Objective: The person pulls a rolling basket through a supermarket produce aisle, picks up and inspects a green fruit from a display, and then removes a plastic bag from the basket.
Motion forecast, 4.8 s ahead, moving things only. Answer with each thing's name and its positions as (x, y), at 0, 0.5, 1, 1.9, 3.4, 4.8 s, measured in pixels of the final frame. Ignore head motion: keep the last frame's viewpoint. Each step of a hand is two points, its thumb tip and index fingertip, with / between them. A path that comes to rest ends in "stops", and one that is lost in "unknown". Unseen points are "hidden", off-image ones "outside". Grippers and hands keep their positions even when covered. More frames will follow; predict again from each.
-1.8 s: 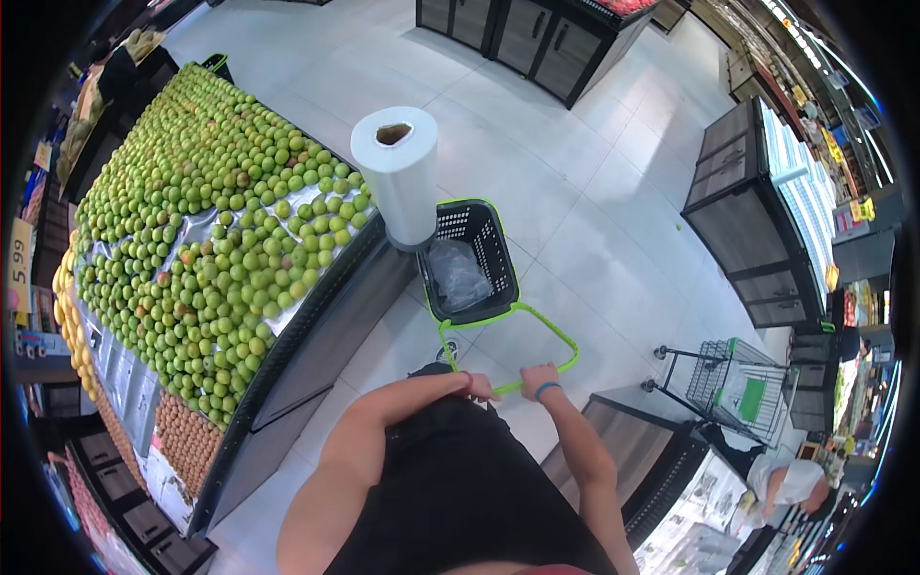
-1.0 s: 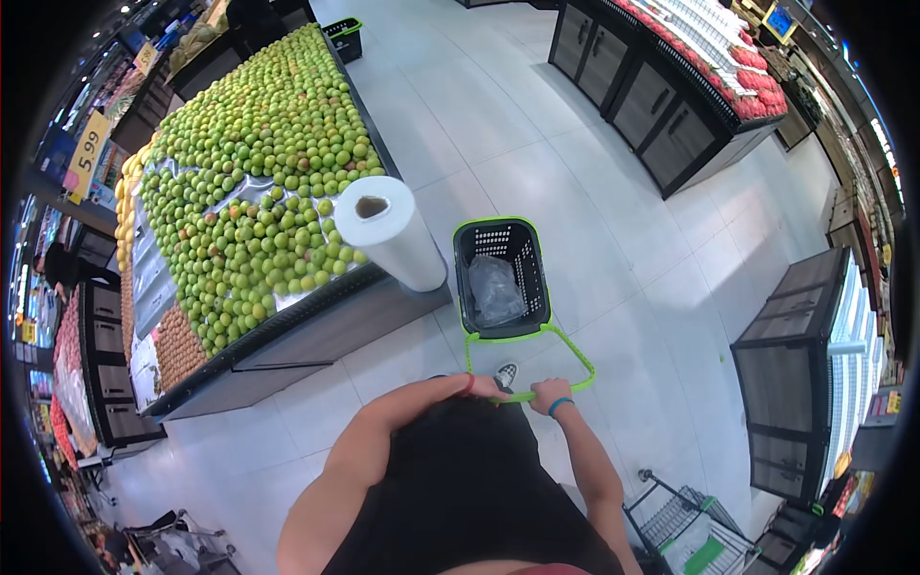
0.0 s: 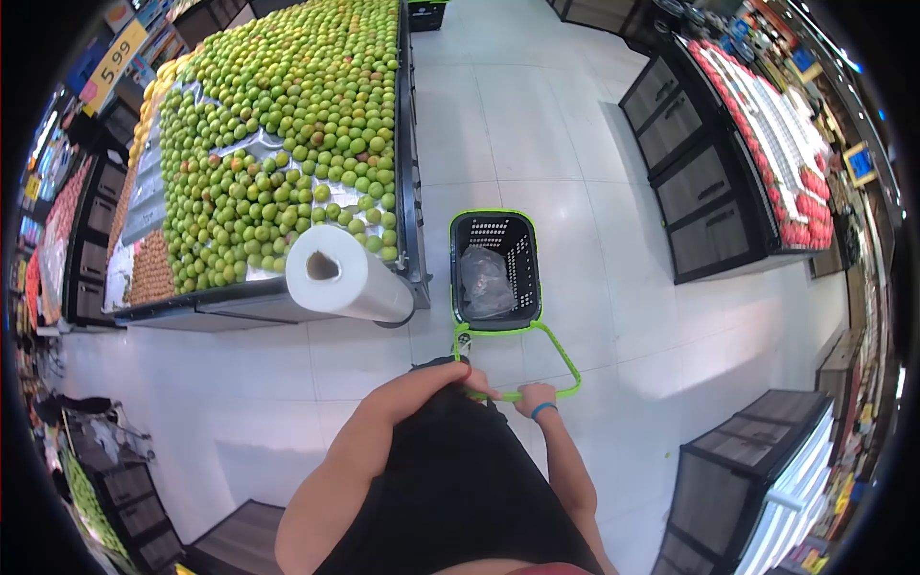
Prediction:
black rolling basket with green handle: (496, 272) (489, 232) (494, 199) (501, 151) (469, 99) (454, 95)
left hand: (502, 399)/(477, 403) (515, 357)/(494, 367) (510, 308)/(501, 326) (495, 219)/(495, 231) (434, 198)/(426, 200) (436, 209)/(431, 214)
right hand: (518, 400)/(523, 398) (531, 361)/(538, 360) (541, 318)/(547, 315) (553, 237)/(557, 238) (535, 165)/(539, 166) (523, 137)/(528, 135)

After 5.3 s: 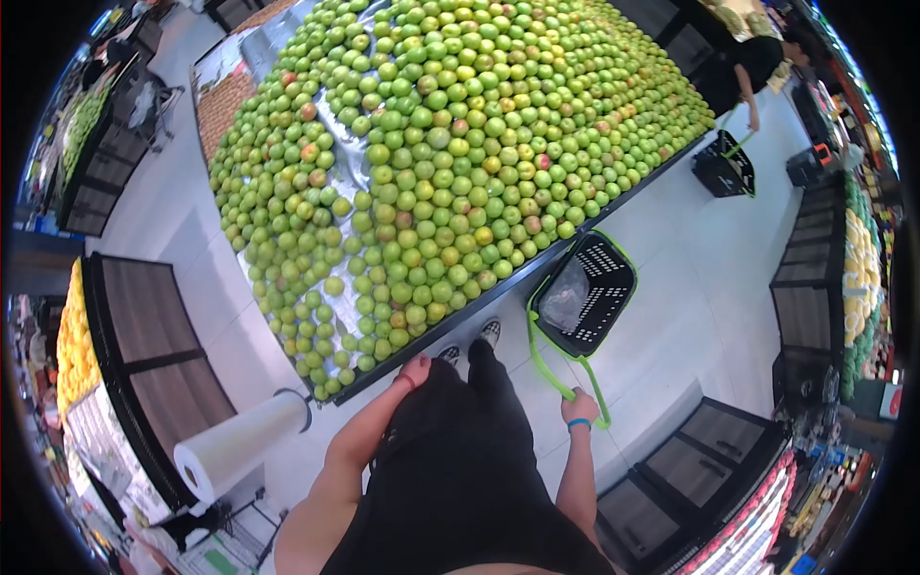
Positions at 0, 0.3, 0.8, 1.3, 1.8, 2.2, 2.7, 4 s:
black rolling basket with green handle: (584, 295) (587, 293) (598, 287) (605, 287) (606, 289) (608, 289) (610, 288) (610, 281)
small round green fruit: hidden (322, 315) (322, 315) (315, 306) (335, 336) (339, 320) (321, 307) (327, 313)
left hand: (427, 358)/(426, 358) (412, 379)/(412, 381) (340, 332)/(329, 328) (326, 307)/(318, 307) (320, 327)/(349, 330) (328, 322)/(341, 309) (331, 311)/(311, 304) (498, 309)/(489, 320)
right hand: (567, 397)/(571, 397) (574, 380)/(582, 382) (596, 355)/(602, 356) (604, 352)/(611, 354) (605, 351)/(611, 352) (607, 354)/(614, 354) (607, 352)/(613, 352) (616, 341)/(621, 339)

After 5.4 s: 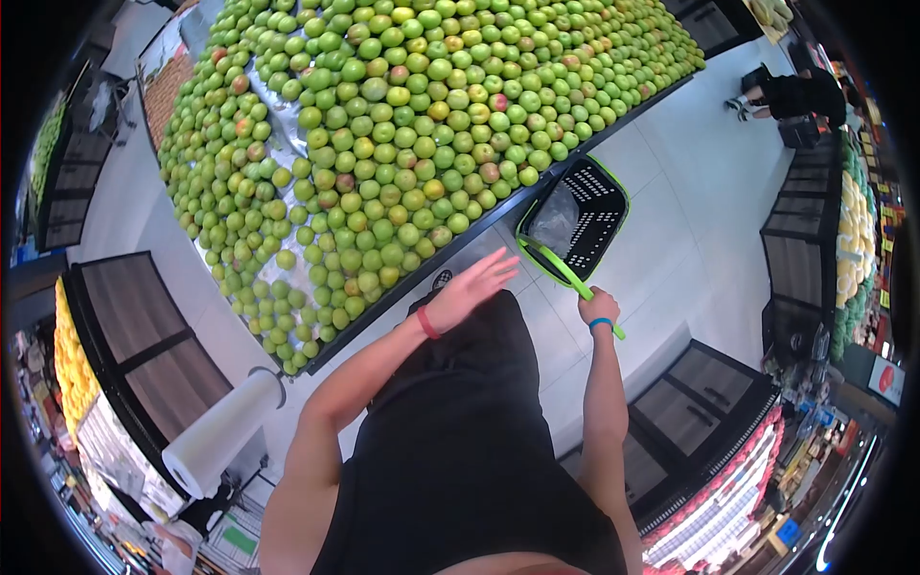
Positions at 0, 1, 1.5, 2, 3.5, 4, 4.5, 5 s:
black rolling basket with green handle: (574, 220) (630, 204) (651, 197) (653, 174) (685, 152) (714, 152) (709, 142) (707, 122)
left hand: (493, 276)/(513, 254) (540, 233)/(530, 237) (543, 234)/(534, 232) (519, 232)/(510, 239) (571, 192)/(561, 203) (687, 196)/(687, 186) (675, 201)/(670, 197) (680, 186)/(677, 186)
right hand: (584, 296)/(588, 296) (591, 310)/(593, 305) (614, 285)/(616, 284) (641, 248)/(641, 246) (651, 241)/(652, 242) (675, 217)/(674, 217) (685, 207)/(684, 205) (697, 192)/(694, 189)

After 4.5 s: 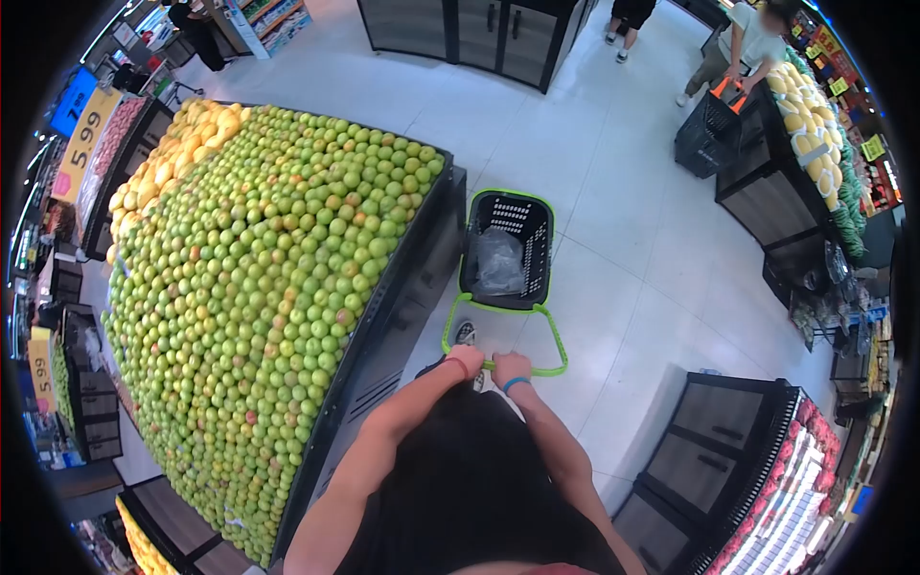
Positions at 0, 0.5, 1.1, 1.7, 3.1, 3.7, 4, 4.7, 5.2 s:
black rolling basket with green handle: (507, 250) (501, 217) (503, 203) (529, 188) (512, 140) (509, 131) (506, 130) (473, 112) (436, 103)
left hand: (478, 369)/(475, 364) (486, 341)/(487, 338) (490, 321)/(493, 317) (534, 295)/(534, 287) (570, 220)/(552, 230) (593, 185)/(581, 200) (596, 173)/(588, 193) (563, 165)/(554, 178) (529, 149)/(521, 159)
right hand: (494, 368)/(497, 362) (506, 336)/(505, 331) (512, 319)/(512, 313) (557, 307)/(554, 301) (593, 206)/(599, 208) (600, 162)/(604, 161) (597, 149)/(601, 148) (575, 141)/(575, 142) (543, 124)/(542, 124)

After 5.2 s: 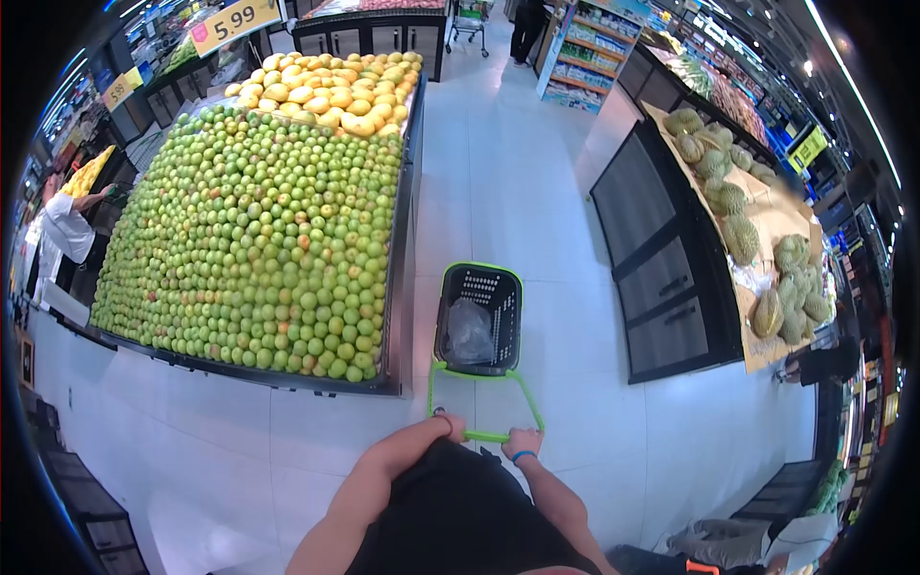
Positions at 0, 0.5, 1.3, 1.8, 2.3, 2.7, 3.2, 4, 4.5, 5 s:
black rolling basket with green handle: (479, 319) (473, 300) (487, 267) (492, 253) (481, 236) (475, 215) (470, 195) (473, 166) (478, 156) (472, 150)
left hand: (467, 442)/(457, 436) (454, 425)/(449, 418) (489, 381)/(484, 376) (499, 366)/(494, 363) (493, 339)/(489, 339) (476, 307)/(474, 308) (468, 278)/(464, 278) (478, 240)/(475, 243) (482, 227)/(478, 230) (478, 220)/(475, 221)
right hand: (510, 442)/(512, 439) (496, 431)/(504, 424) (534, 376)/(535, 377) (541, 363)/(542, 359) (535, 340)/(538, 336) (523, 310)/(522, 308) (513, 279)/(511, 276) (520, 234)/(517, 234) (522, 221)/(521, 222) (516, 215)/(516, 217)

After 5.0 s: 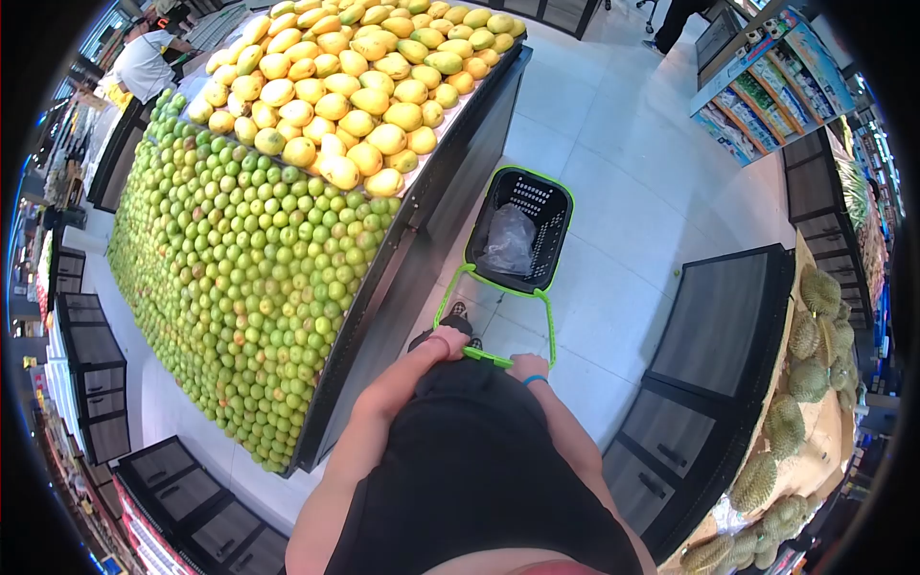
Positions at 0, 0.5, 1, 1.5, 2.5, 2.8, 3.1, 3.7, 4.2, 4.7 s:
black rolling basket with green handle: (519, 230) (517, 199) (524, 181) (547, 152) (569, 108) (565, 90) (564, 77) (574, 57) (570, 43) (551, 27)
left hand: (460, 353)/(461, 346) (464, 321)/(464, 318) (464, 302)/(465, 298) (496, 264)/(494, 262) (564, 207)/(559, 206) (573, 179)/(568, 181) (563, 161)/(560, 163) (583, 132)/(578, 133) (604, 108)/(599, 110) (607, 80)/(602, 85)
right hand: (511, 370)/(514, 365) (516, 341)/(519, 339) (515, 319)/(520, 316) (551, 279)/(552, 276) (608, 212)/(610, 215) (614, 183)/(615, 186) (608, 163)/(609, 166) (621, 128)/(622, 132) (633, 98)/(633, 101) (629, 69)/(629, 72)

